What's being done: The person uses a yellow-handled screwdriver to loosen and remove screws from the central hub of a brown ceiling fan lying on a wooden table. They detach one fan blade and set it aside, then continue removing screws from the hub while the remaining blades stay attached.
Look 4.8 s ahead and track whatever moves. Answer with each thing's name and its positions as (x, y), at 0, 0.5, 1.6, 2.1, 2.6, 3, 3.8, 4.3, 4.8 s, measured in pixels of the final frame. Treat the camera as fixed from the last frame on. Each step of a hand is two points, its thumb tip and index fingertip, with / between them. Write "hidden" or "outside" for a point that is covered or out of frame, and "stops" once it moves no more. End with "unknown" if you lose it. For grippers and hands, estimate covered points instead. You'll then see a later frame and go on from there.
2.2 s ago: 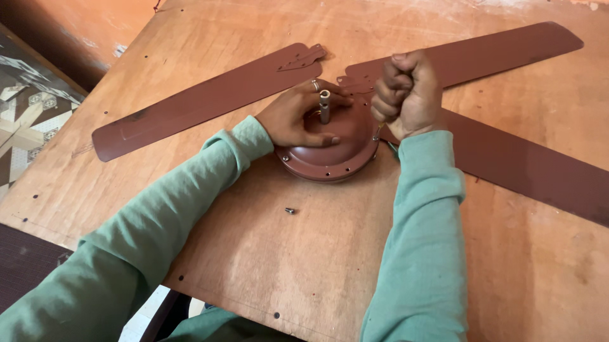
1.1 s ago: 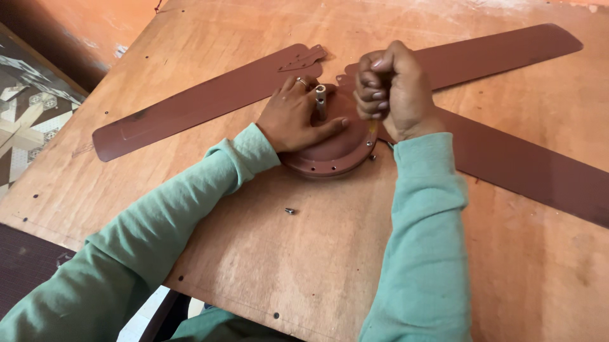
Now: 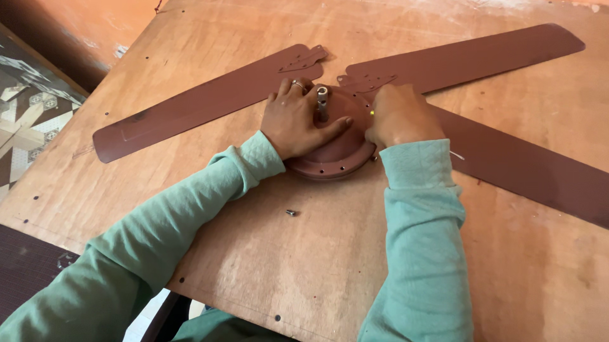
yellow-handled screwdriver: (400, 125) (374, 113) (398, 80) (386, 100) (392, 97) (389, 101) (386, 96) (386, 97) (381, 95)
left hand: (347, 124)/(318, 108) (346, 124)/(319, 104) (347, 124)/(322, 97) (347, 122)/(323, 94) (347, 121)/(323, 95) (347, 121)/(322, 95) (348, 121)/(322, 96) (348, 120)/(322, 93) (349, 121)/(321, 102)
right hand: (376, 140)/(384, 122) (370, 139)/(378, 122) (376, 81)/(386, 95) (378, 66)/(379, 87) (389, 60)/(391, 80) (396, 69)/(383, 90) (375, 79)/(398, 56) (384, 63)/(370, 57) (380, 58)/(384, 37)

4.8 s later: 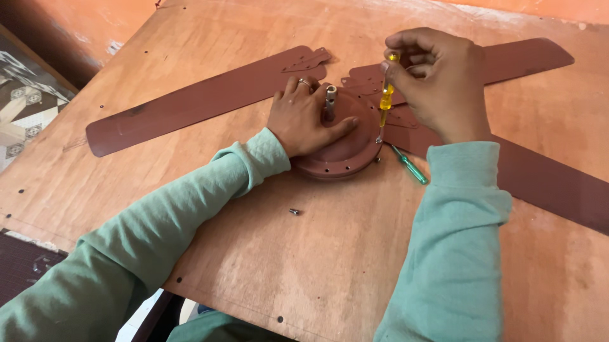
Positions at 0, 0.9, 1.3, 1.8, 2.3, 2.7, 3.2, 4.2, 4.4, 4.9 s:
yellow-handled screwdriver: (386, 98) (407, 72) (458, 159) (455, 160) (453, 159) (452, 163) (451, 158) (480, 172) (470, 178) (418, 85)
small metal screw: (379, 140) (402, 149) stops
left hand: (352, 123)/(324, 103) (350, 124)/(328, 97) (349, 126)/(327, 97) (351, 127)/(328, 98) (349, 126)/(328, 95) (350, 127)/(328, 97) (350, 125)/(329, 97) (349, 128)/(328, 98) (347, 128)/(326, 100) (339, 129)/(307, 95)
right hand: (387, 63)/(392, 42) (390, 67)/(380, 53) (373, 141)/(388, 124) (379, 147)/(382, 131) (371, 139)/(380, 110) (370, 139)/(379, 132) (377, 145)/(380, 132) (405, 144)/(418, 131) (392, 160)/(404, 149) (400, 83)/(395, 82)

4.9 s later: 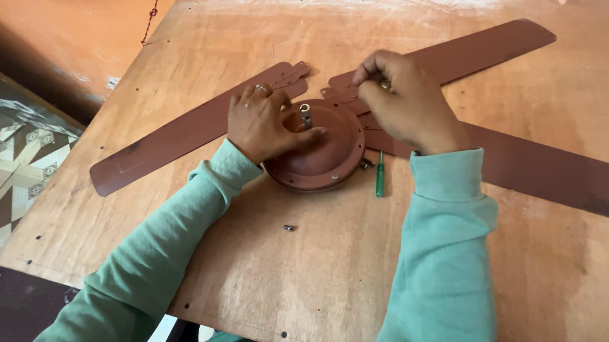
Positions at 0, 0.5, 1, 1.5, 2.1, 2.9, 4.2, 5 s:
yellow-handled screwdriver: (385, 86) (362, 119) (360, 120) (363, 118) (366, 115) (364, 119) hidden (387, 148)
small metal screw: (335, 177) (355, 154) (355, 153) (356, 156) (356, 152) (355, 153) (356, 146) (356, 146)
left hand: (319, 137)/(285, 108) (324, 132)/(310, 104) (324, 132)/(312, 102) (325, 132)/(303, 104) (324, 130)/(300, 105) (322, 132)/(301, 104) (322, 132)/(305, 101) (322, 131)/(299, 96)
right hand: (368, 88)/(364, 87) (360, 87)/(345, 88) (357, 85)/(344, 87) (354, 65)/(353, 93) (373, 69)/(372, 99) (367, 79)/(371, 109) (348, 67)/(361, 100) (380, 187)/(399, 169)

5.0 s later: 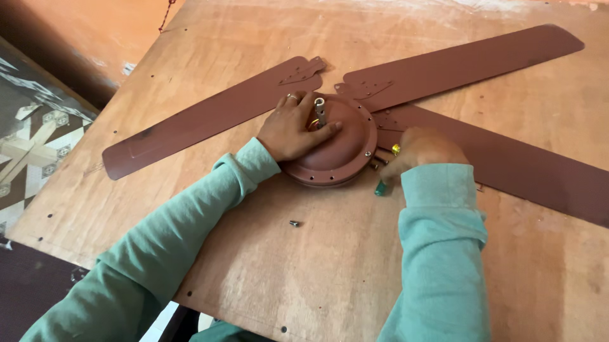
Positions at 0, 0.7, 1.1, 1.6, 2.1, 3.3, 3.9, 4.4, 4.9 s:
yellow-handled screwdriver: (400, 151) (413, 121) (414, 90) (396, 105) (394, 104) (375, 90) (419, 103) (407, 102) (402, 102)
small green screwdriver: (382, 186) (405, 156) (384, 119) (382, 136) (380, 136) hidden (365, 111) stops
left hand: (335, 130)/(314, 92) (346, 138)/(348, 88) (364, 135)/(375, 103) (364, 140)/(378, 118) (365, 139)/(374, 120) (367, 132)/(367, 91) (370, 129)/(367, 121) stops
right hand: (390, 190)/(410, 173) (397, 151)/(416, 152) (395, 98)/(421, 98) (389, 115)/(400, 107) (390, 117)/(412, 125) (364, 95)/(387, 95) (427, 53)/(419, 67) (418, 69)/(413, 80) (403, 69)/(410, 87)

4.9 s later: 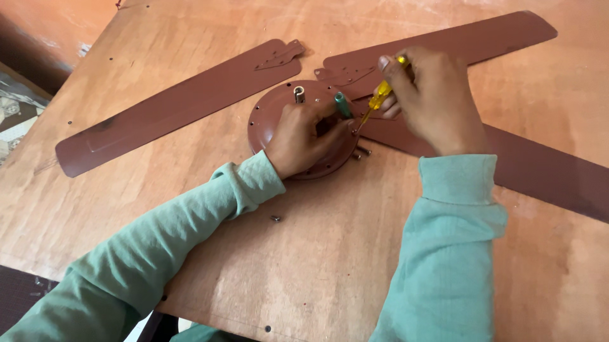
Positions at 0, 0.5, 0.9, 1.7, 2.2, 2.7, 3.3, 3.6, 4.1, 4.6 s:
yellow-handled screwdriver: (381, 94) (380, 93) (377, 100) hidden hidden hidden hidden (368, 88) hidden hidden
left hand: (349, 124)/(345, 118) (350, 124)/(345, 119) (353, 126)/(349, 115) (350, 133)/(353, 123) (349, 133)/(349, 125) (344, 140)/(339, 133) (339, 140)/(340, 125) (323, 123)/(317, 83) (316, 104)/(311, 99) (316, 106)/(308, 101)
right hand: (382, 60)/(389, 78) (380, 56)/(392, 84) (378, 57)/(390, 91) (365, 46)/(369, 82) (355, 49)/(339, 41) (350, 54)/(346, 63) (358, 59)/(351, 59) (365, 53)/(358, 55) (375, 63)/(362, 73) (381, 63)/(367, 85)

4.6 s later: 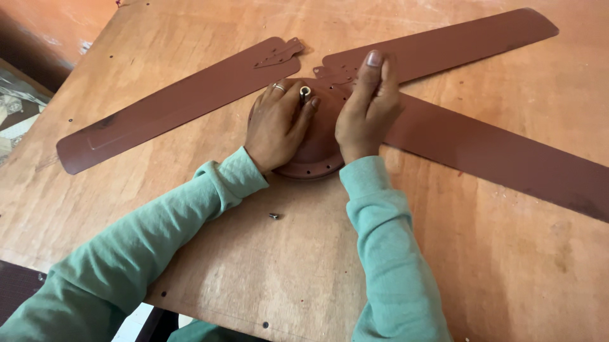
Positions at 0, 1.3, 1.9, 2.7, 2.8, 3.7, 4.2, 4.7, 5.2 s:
yellow-handled screwdriver: hidden hidden hidden hidden (361, 91) (375, 80) (368, 84) (364, 97) (361, 88)
right hand: (377, 58)/(363, 80) (382, 71)/(378, 97) (368, 79)/(368, 105) (375, 52)/(354, 72) (377, 51)/(351, 71) (385, 44)/(375, 86) (377, 47)/(366, 76) (383, 41)/(368, 79) (358, 41)/(351, 76)

